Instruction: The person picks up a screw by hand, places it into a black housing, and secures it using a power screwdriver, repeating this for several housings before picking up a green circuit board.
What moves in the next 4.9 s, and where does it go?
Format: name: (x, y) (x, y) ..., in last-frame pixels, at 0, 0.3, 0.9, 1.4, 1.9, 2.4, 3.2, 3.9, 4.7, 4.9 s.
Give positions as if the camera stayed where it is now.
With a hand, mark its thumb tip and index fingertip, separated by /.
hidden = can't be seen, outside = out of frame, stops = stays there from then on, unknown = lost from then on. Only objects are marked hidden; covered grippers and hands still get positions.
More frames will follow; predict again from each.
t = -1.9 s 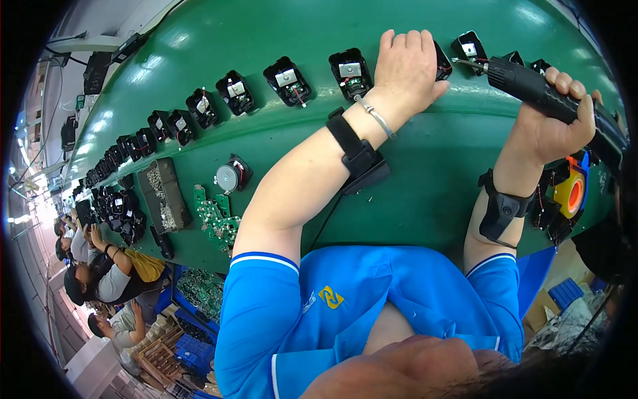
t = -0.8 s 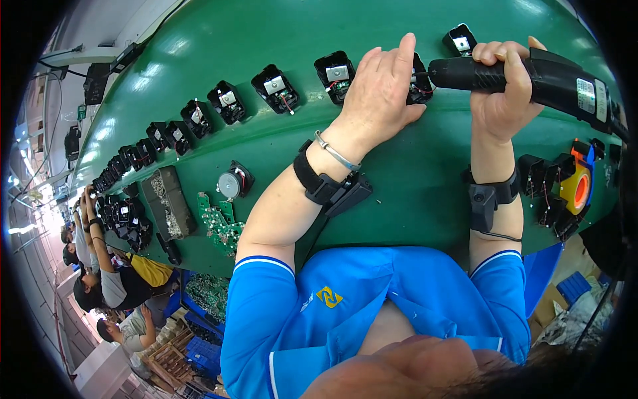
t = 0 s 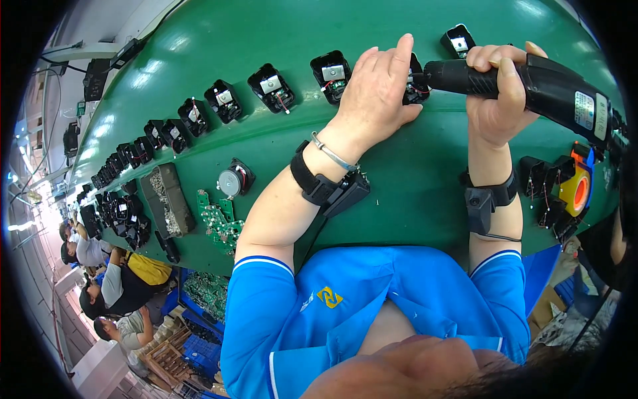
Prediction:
black power screwdriver: (523, 85) (516, 84) (503, 77) (540, 162) (551, 173) (553, 185) (558, 193) (578, 162) (531, 93) (528, 92)
black plastic housing: (415, 81) (412, 81) (404, 83) (353, 82) stops
black plastic housing: (458, 42) (458, 42) (458, 42) (458, 42) (458, 42) (458, 42) (458, 42) (446, 68) (425, 89) (423, 89)
small silver screw: hidden hidden hidden hidden hidden (426, 150) (437, 149) (487, 112) hidden hidden
right hand: (506, 68)/(529, 43) (492, 65)/(517, 41) (474, 55)/(495, 31) (570, 168)/(587, 129) (585, 189)/(600, 142) (600, 220)/(618, 160) unknown

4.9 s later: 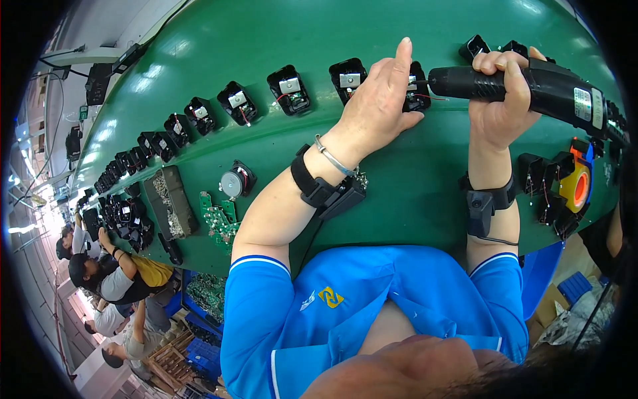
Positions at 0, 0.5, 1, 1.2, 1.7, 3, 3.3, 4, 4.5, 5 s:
black power screwdriver: (523, 88) (509, 87) (545, 121) (527, 147) (524, 169) (561, 183) (563, 184) (590, 174) (584, 160) (572, 138)
black plastic housing: (415, 87) (409, 87) (407, 84) (393, 76) stops
black plastic housing: (474, 49) (474, 49) (474, 49) (474, 49) (474, 49) (474, 49) (474, 49) (482, 61) (458, 81) (447, 82)
small silver screw: hidden hidden hidden hidden hidden (447, 166) (453, 167) (520, 127) (506, 125) (487, 115)
right hand: (510, 67)/(530, 46) (482, 67)/(509, 42) (558, 105)/(575, 84) (552, 143)/(565, 109) (547, 164)/(566, 121) (601, 206)/(610, 146) (604, 208)/(615, 147) unknown

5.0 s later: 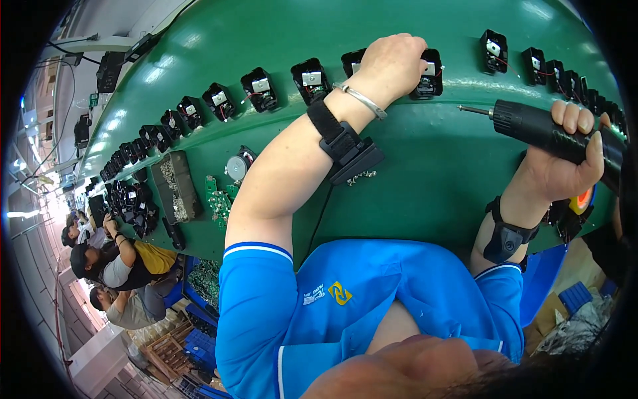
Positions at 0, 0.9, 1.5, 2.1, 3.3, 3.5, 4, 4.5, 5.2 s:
black power screwdriver: (558, 135) (546, 100) (507, 75) (495, 69) (471, 64) (509, 89) (515, 119) (541, 153) (543, 159)
black plastic housing: (427, 75) (411, 76) (398, 74) (402, 75) (382, 78) (373, 73) stops
small silver screw: (461, 108) (444, 80) (407, 70) hidden hidden hidden hidden hidden hidden
small silver screw: hidden hidden hidden hidden hidden hidden hidden (418, 134) (438, 133)
left hand: (424, 66)/(421, 48) (403, 73)/(405, 67) (396, 98)/(400, 51) (409, 100)/(399, 61) (392, 98)/(391, 58) (388, 97)/(385, 58) (368, 176)/(370, 166) (410, 139)/(412, 126) (430, 127)/(433, 123)
right hand: (599, 148)/(602, 116) (582, 98)/(588, 79) (515, 54)/(531, 38) (493, 50)/(512, 32) (445, 50)/(470, 21) (532, 78)/(553, 53) (562, 125)/(568, 83) (590, 183)/(597, 128) (589, 198)/(603, 136)

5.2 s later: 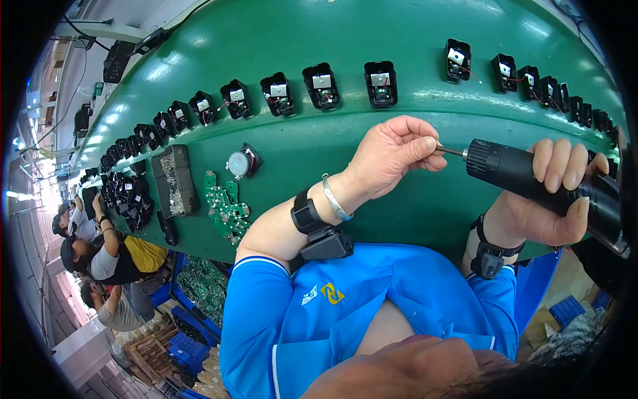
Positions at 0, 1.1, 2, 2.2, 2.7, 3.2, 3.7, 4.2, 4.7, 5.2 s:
black power screwdriver: (540, 180) (546, 123) (528, 106) (525, 105) (510, 101) (557, 140) (544, 141) (543, 165) (543, 169) (581, 168)
black plastic housing: (458, 60) (445, 97) (435, 96) (433, 95) (426, 94) (421, 87) (414, 80) stops
small silver screw: (438, 147) (452, 96) hidden hidden hidden hidden hidden hidden hidden hidden
small silver screw: hidden hidden hidden hidden hidden hidden hidden (422, 135) (439, 143) (520, 114)
left hand: (429, 141)/(433, 136) (435, 121)/(442, 77) (430, 120)/(435, 78) (428, 119)/(432, 77) (422, 114)/(429, 72) (413, 104)/(424, 62) (382, 180)/(382, 168) (411, 134)/(415, 120) (430, 140)/(433, 126) (483, 99)/(480, 56)
right hand: (584, 219)/(603, 159) (551, 105)/(571, 90) (521, 87)/(541, 71) (518, 87)/(538, 70) (494, 82)/(518, 66) (591, 155)/(600, 146) (600, 151)/(608, 119) (587, 188)/(599, 141) (585, 196)/(599, 140) (616, 204)/(617, 190)

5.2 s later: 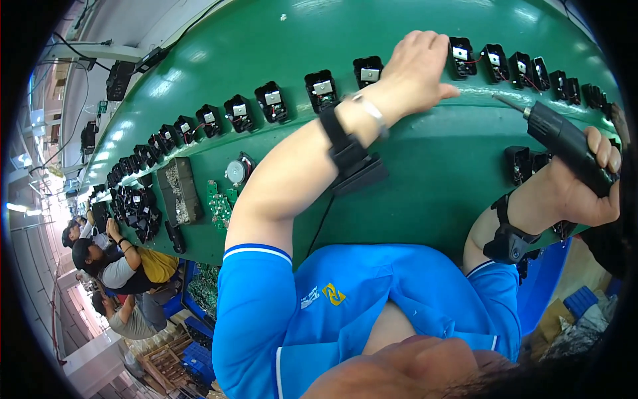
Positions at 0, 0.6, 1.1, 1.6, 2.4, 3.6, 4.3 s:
black power screwdriver: (571, 148) (565, 109) (532, 91) (520, 88) (507, 85) (500, 110) (548, 152)
black plastic housing: (462, 58) (459, 74) (437, 88) (430, 88) (423, 88) (393, 67) (393, 67)
small silver screw: (494, 96) (476, 74) hidden hidden hidden hidden hidden
left hand: (457, 87)/(448, 42) (451, 92)/(450, 59) (431, 112)/(430, 64) (426, 112)/(425, 67) (417, 110)/(417, 67) (352, 167)/(351, 159) (436, 144)/(434, 113)
right hand: (617, 185)/(616, 168) (581, 98)/(595, 92) (520, 68)/(538, 51) (507, 64)/(527, 47) (472, 65)/(495, 46) (532, 95)/(538, 61) (582, 156)/(590, 113)

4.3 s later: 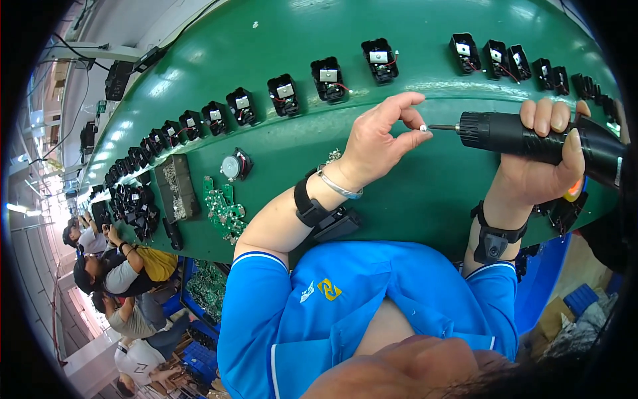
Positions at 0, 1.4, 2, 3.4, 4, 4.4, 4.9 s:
black power screwdriver: (538, 140) (554, 145) (572, 143) (549, 86) (539, 80) (529, 78) (561, 94)
black plastic housing: (465, 53) (465, 53) (465, 53) (459, 80) (456, 81) (453, 81) (440, 60)
small silver screw: (424, 128) (448, 120) (457, 120) hidden hidden hidden hidden
left hand: (424, 135)/(422, 104) (445, 125)/(466, 87) (455, 131)/(469, 85) (456, 104)/(459, 43) (451, 104)/(459, 46) (450, 102)/(454, 42) (435, 77)/(438, 33)
right hand: (574, 143)/(581, 99) (586, 155)/(596, 107) (580, 135)/(596, 100) (542, 65)/(555, 53) (529, 61)/(541, 49) (510, 60)/(526, 48) (566, 76)/(571, 62)

